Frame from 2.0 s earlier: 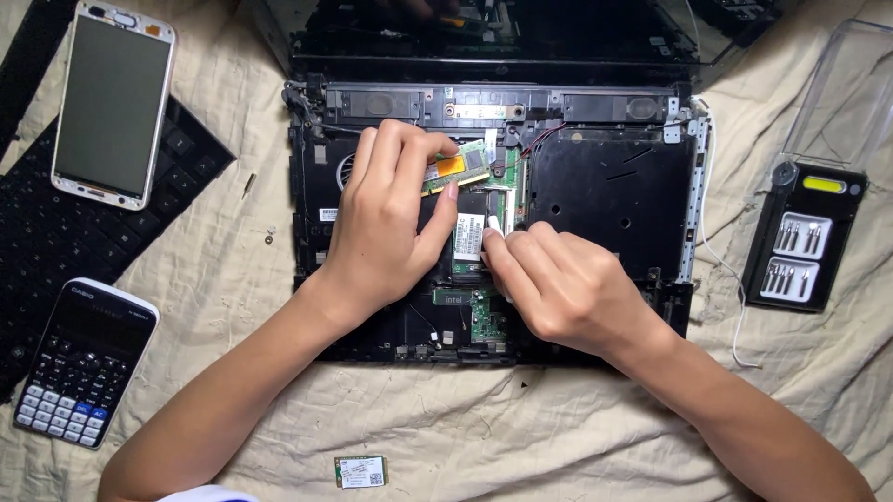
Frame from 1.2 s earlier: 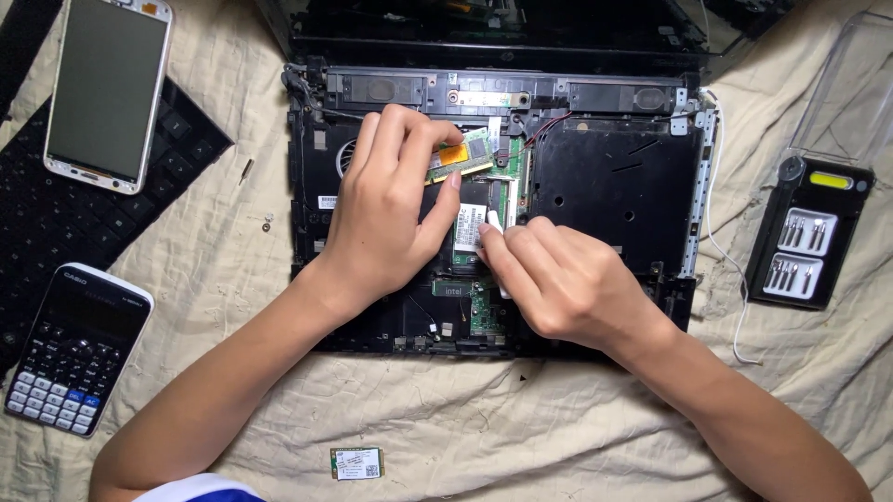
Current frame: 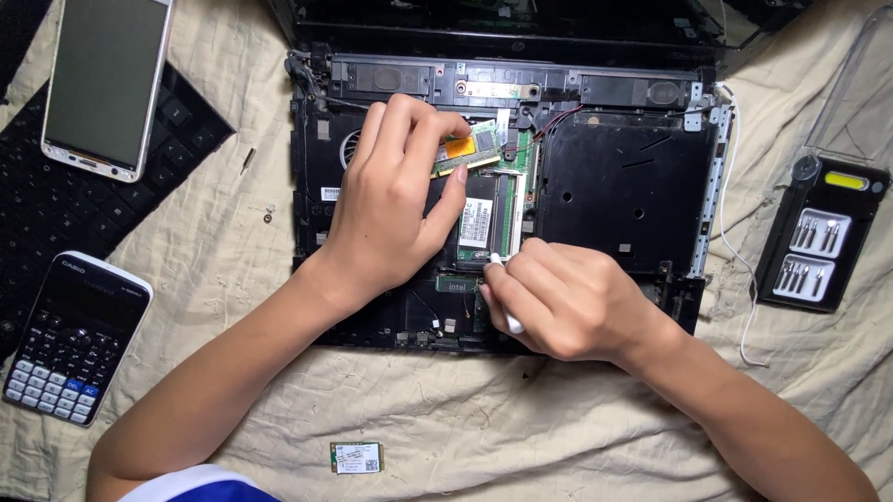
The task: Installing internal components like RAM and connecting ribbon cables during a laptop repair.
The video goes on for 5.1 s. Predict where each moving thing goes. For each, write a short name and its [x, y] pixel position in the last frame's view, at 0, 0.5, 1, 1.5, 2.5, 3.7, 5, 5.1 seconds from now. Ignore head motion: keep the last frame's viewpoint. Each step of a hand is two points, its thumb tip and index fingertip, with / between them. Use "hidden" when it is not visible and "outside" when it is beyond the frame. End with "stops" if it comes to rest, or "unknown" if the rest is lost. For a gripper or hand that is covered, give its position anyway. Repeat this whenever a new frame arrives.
white pen-shaped cleaning brush: [507, 297] [566, 207] [559, 210] [542, 245] [536, 282] [549, 259] [550, 132] [543, 133]
right hand: [496, 269]/[496, 268] [545, 205]/[540, 190] [538, 208]/[534, 190] [523, 238]/[526, 227] [514, 270]/[524, 269] [526, 252]/[527, 253] [524, 145]/[539, 152] [519, 141]/[532, 151]

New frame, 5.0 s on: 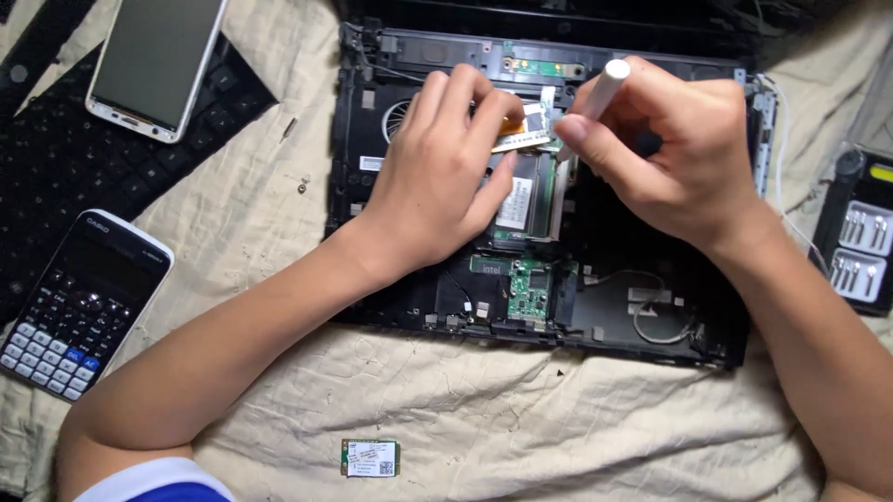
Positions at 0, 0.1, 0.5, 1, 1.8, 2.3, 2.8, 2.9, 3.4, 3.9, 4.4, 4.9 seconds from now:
white pen-shaped cleaning brush: [592, 107] [583, 112] [557, 130] [563, 108] [563, 126] [557, 179] [561, 177] [560, 173] [568, 158] [569, 152] [573, 146] [583, 137]
left hand: [505, 153]/[513, 114] [505, 154]/[513, 114] [504, 149]/[515, 106] [507, 149]/[518, 105] [507, 145]/[518, 100] [505, 145]/[515, 104] [505, 145]/[515, 103] [506, 145]/[517, 103] [506, 144]/[518, 103] [505, 145]/[517, 103] [501, 141]/[514, 104] [481, 121]/[506, 85]
right hand: [564, 122]/[580, 128] [559, 120]/[571, 129] [541, 144]/[576, 145] [547, 129]/[571, 134] [542, 154]/[570, 166] [539, 200]/[578, 208] [542, 196]/[581, 206] [542, 191]/[578, 203] [546, 170]/[568, 182] [542, 159]/[576, 173] [547, 150]/[567, 156] [556, 142]/[561, 134]

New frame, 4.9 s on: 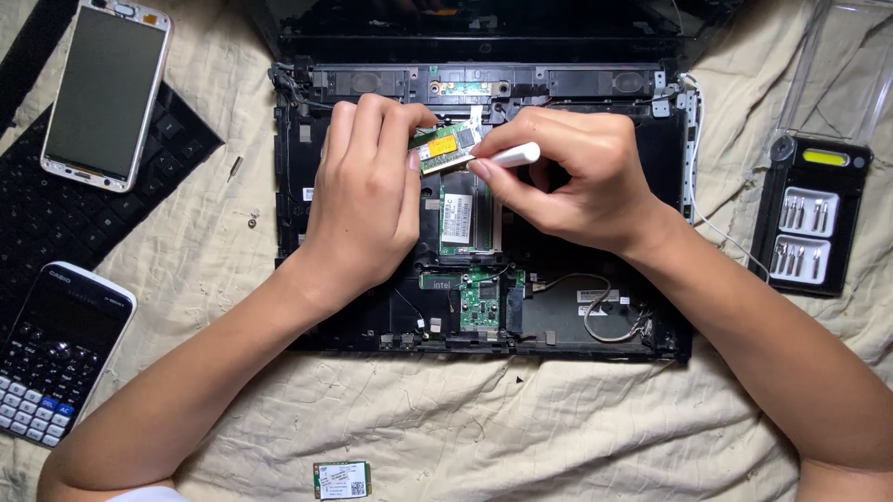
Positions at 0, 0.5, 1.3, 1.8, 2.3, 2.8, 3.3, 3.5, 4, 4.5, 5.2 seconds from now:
green RAM stick with yellow sticker: [441, 146] [443, 146] [452, 148] stops
white pen-shaped cleaning brush: [505, 159] [504, 160] [535, 85] [537, 91] [546, 104] [554, 104] [555, 104] [555, 107] [552, 108] stops
left hand: [411, 153]/[428, 118] [433, 167]/[432, 118] [445, 168]/[435, 123] [446, 172]/[440, 124] stops
right hand: [482, 166]/[483, 158] [486, 167]/[490, 149] [518, 107]/[515, 77] [528, 109]/[519, 94] [520, 105]/[520, 110] [525, 102]/[533, 112] [526, 100]/[535, 112] [524, 103]/[533, 114] [522, 106]/[528, 118] stops

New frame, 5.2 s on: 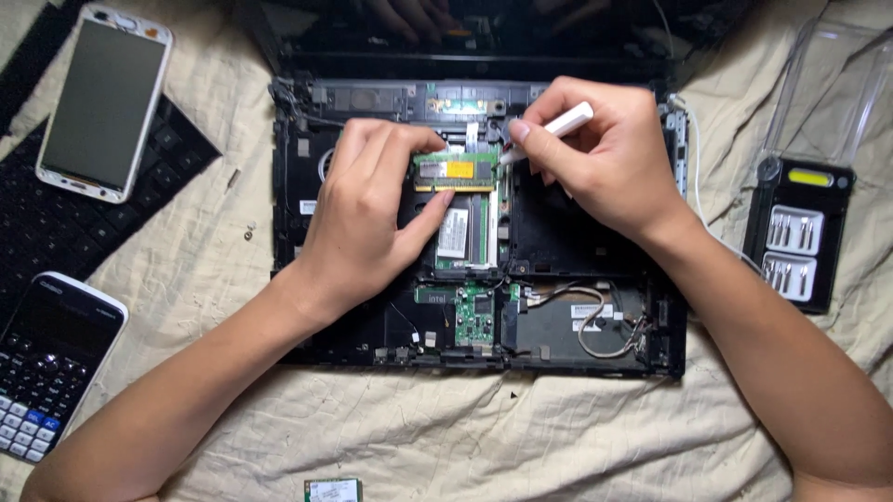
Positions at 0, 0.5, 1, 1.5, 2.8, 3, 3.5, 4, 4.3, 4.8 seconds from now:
white pen-shaped cleaning brush: [546, 134] [547, 134] [545, 137] [544, 141] [539, 150] [537, 152] [534, 153] [533, 154] [525, 162] [513, 174]
right hand: [515, 133]/[522, 143] [514, 134]/[519, 144] [513, 140]/[517, 147] [512, 144]/[516, 152] [509, 154]/[513, 160] [509, 157]/[512, 160] [506, 159]/[508, 160] [504, 159]/[504, 160] [499, 167]/[495, 165] [488, 188]/[483, 178]

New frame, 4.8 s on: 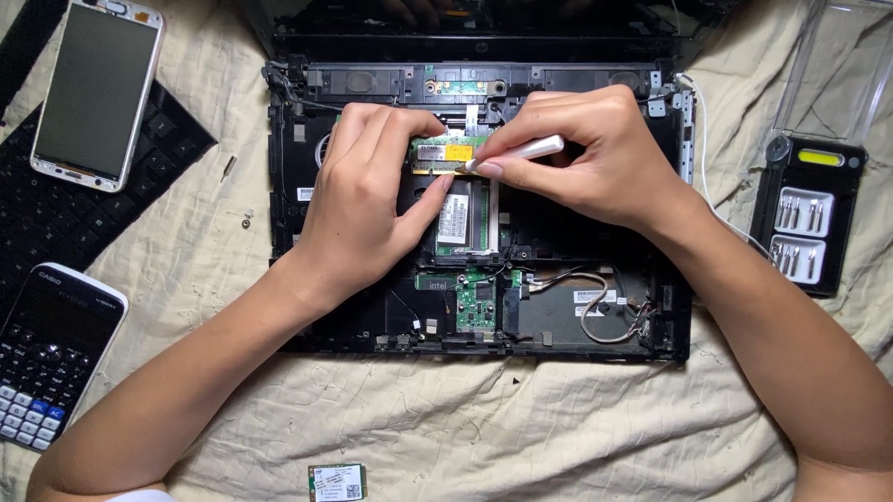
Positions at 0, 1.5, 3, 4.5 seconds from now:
white pen-shaped cleaning brush: [513, 155] [505, 165] [499, 171] [481, 160]
right hand: [487, 169]/[482, 159] [486, 196]/[471, 170] [484, 187]/[466, 175] [475, 168]/[469, 153]

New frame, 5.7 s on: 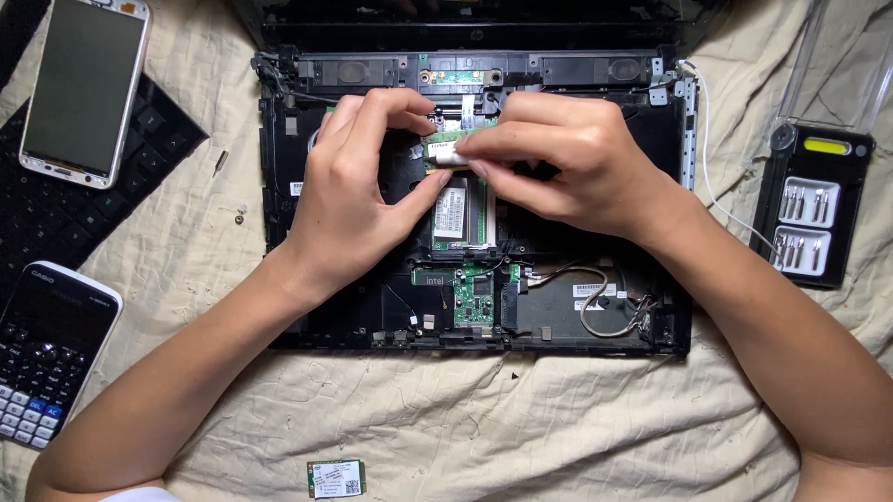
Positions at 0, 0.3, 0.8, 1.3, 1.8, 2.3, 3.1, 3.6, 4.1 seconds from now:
white pen-shaped cleaning brush: [477, 155] [481, 152] [530, 109] [530, 109] [525, 113] [519, 116] [518, 117] [506, 125] [502, 119]
right hand: [482, 166]/[464, 151] [484, 160]/[466, 147] [523, 113]/[514, 112] [520, 111]/[512, 109] [515, 114]/[503, 114] [512, 119]/[500, 116] [511, 117]/[503, 114] [499, 129]/[490, 122] [499, 122]/[485, 115]

